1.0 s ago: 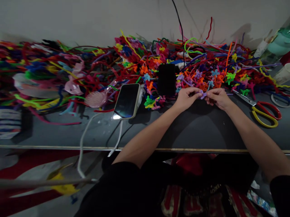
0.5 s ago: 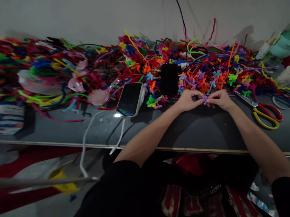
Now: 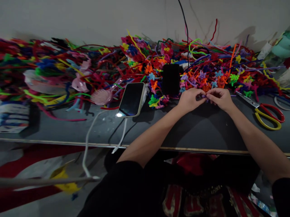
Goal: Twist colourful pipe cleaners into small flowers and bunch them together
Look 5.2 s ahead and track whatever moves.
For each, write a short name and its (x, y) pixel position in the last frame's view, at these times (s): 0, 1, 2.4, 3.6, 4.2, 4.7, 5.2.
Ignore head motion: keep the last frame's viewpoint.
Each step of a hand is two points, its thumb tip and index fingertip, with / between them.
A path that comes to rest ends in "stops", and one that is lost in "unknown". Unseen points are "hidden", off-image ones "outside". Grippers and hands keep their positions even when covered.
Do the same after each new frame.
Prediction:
left hand: (205, 98)/(205, 96) (207, 100)/(206, 100) (206, 95)/(206, 93) (201, 94)/(204, 92) (205, 92)/(205, 93) (209, 95)/(207, 95) (206, 97)/(206, 96)
right hand: (205, 95)/(206, 95) (204, 105)/(206, 97) (209, 94)/(206, 94) (204, 95)/(203, 95) (207, 92)/(204, 93) (210, 96)/(206, 95) (204, 98)/(207, 91)

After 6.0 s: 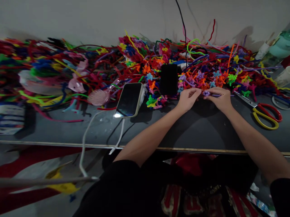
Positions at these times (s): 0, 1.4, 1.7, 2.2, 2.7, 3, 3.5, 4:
purple pipe cleaner flower: (207, 94) (202, 91) (203, 92) (201, 92) (202, 92) (204, 92) stops
right hand: (203, 96)/(204, 93) (204, 92)/(203, 94) (203, 93)/(203, 95) (202, 95)/(202, 94) (204, 93)/(202, 94) (206, 91)/(204, 92) stops

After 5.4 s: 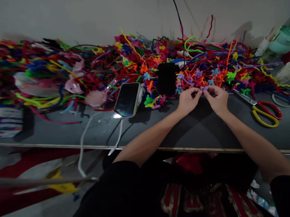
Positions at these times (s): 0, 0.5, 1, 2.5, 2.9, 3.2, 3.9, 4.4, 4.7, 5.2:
purple pipe cleaner flower: (204, 89) (207, 88) (204, 92) (201, 89) (206, 88) (205, 90) (201, 91) (182, 79) (189, 80) (182, 79)
left hand: (201, 91)/(201, 94) (206, 92)/(203, 93) (199, 90)/(201, 92) (201, 89)/(199, 87) (201, 89)/(202, 85) (204, 94)/(203, 91) (204, 93)/(201, 95) (188, 80)/(189, 84) (192, 82)/(192, 84) (184, 80)/(186, 83)
right hand: (204, 90)/(204, 89) (204, 88)/(205, 88) (202, 92)/(204, 94) (202, 94)/(201, 96) (202, 91)/(202, 97) (199, 96)/(202, 101) (199, 97)/(199, 102) (216, 84)/(212, 88) (209, 87)/(210, 88) (197, 91)/(197, 92)

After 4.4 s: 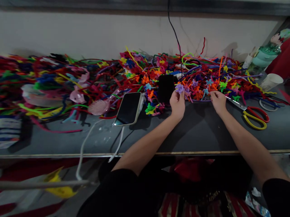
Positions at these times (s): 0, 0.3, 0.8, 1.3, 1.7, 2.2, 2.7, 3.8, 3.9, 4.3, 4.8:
purple pipe cleaner flower: (180, 89) (186, 90) (179, 89) (188, 93) (193, 94) (196, 100) (182, 91) (191, 93) (191, 94) (179, 88) (180, 87)
pink pipe cleaner flower: hidden hidden hidden (202, 88) (198, 93) (201, 100) (187, 89) (197, 89) (197, 89) (185, 85) (186, 84)
purple pipe cleaner flower: (195, 84) (195, 84) (195, 84) (195, 84) (195, 84) (195, 84) (194, 81) (195, 96) (195, 96) (182, 93) (182, 91)
left hand: (185, 89)/(186, 93) (189, 91)/(189, 93) (182, 90)/(183, 92) (191, 93)/(190, 93) (195, 96)/(193, 95) (198, 99)/(197, 102) (186, 90)/(188, 93) (195, 98)/(196, 103) (196, 98)/(196, 103) (182, 92)/(184, 92) (182, 91)/(185, 90)
right hand: (210, 93)/(207, 96) (204, 95)/(205, 96) (193, 99)/(193, 100) (201, 93)/(200, 94) (195, 98)/(195, 99) (198, 101)/(202, 103) (193, 81)/(194, 83) (195, 95)/(198, 95) (196, 95)/(199, 95) (204, 87)/(203, 86) (199, 88)/(200, 88)

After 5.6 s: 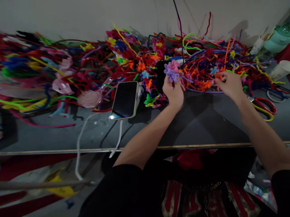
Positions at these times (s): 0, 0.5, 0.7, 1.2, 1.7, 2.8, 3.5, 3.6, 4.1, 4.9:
purple pipe cleaner flower: (169, 71) (175, 74) (180, 76) (194, 84) (199, 95) (196, 87) (191, 83) (189, 83) (190, 83) (185, 80)
pink pipe cleaner flower: (175, 65) (180, 69) (184, 70) (200, 80) (204, 91) (203, 83) (199, 80) (199, 80) (196, 77) (190, 73)
purple pipe cleaner flower: (174, 76) (179, 79) (185, 80) (198, 88) (201, 98) (196, 90) (194, 88) (193, 87) (192, 87) (188, 84)
orange pipe cleaner flower: (202, 86) (200, 85) (199, 85) (206, 85) (208, 93) (202, 87) (198, 84) (196, 83) (199, 84) (193, 78)
green pipe cleaner flower: (229, 74) (229, 74) (229, 74) (229, 74) (229, 74) (229, 74) (230, 76) (231, 78) (210, 78) hidden
left hand: (177, 74)/(178, 68) (181, 76)/(182, 72) (187, 76)/(187, 77) (199, 86)/(196, 93) (206, 99)/(199, 101) (202, 91)/(198, 93) (198, 88)/(195, 89) (197, 87)/(194, 88) (197, 86)/(195, 87) (193, 82)/(190, 86)
right hand: (213, 79)/(214, 78) (195, 86)/(194, 87) (197, 87)/(198, 89) (198, 88)/(200, 91) (202, 96)/(210, 93) (201, 87)/(202, 88) (228, 82)/(231, 81) (229, 82)/(232, 81) (208, 81)/(209, 81) (219, 79)/(219, 78)

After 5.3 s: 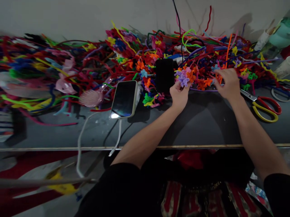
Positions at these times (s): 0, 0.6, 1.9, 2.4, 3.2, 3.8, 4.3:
purple pipe cleaner flower: (184, 78) (186, 78) (187, 79) (188, 80) (190, 82) (185, 78) (192, 81)
pink pipe cleaner flower: (188, 71) (190, 71) (192, 72) (194, 74) (196, 75) (189, 71) (199, 75)
purple pipe cleaner flower: (185, 82) (187, 82) (188, 83) (190, 84) (191, 87) (186, 82) (195, 83)
orange pipe cleaner flower: (192, 77) (194, 76) (195, 77) (196, 79) (197, 82) (193, 75) (202, 79)
light blue pipe cleaner flower: hidden hidden (216, 71) (232, 66) (205, 84) (202, 86) (203, 86)
left hand: (191, 80)/(189, 81) (192, 81)/(189, 82) (194, 82)/(191, 82) (194, 82)/(192, 83) (199, 85)/(195, 89) (193, 81)/(191, 85) (198, 85)/(196, 90)
right hand: (215, 80)/(214, 72) (231, 70)/(238, 65) (216, 75)/(218, 83) (230, 66)/(222, 79) (202, 87)/(202, 92) (199, 88)/(200, 90) (199, 86)/(200, 87)

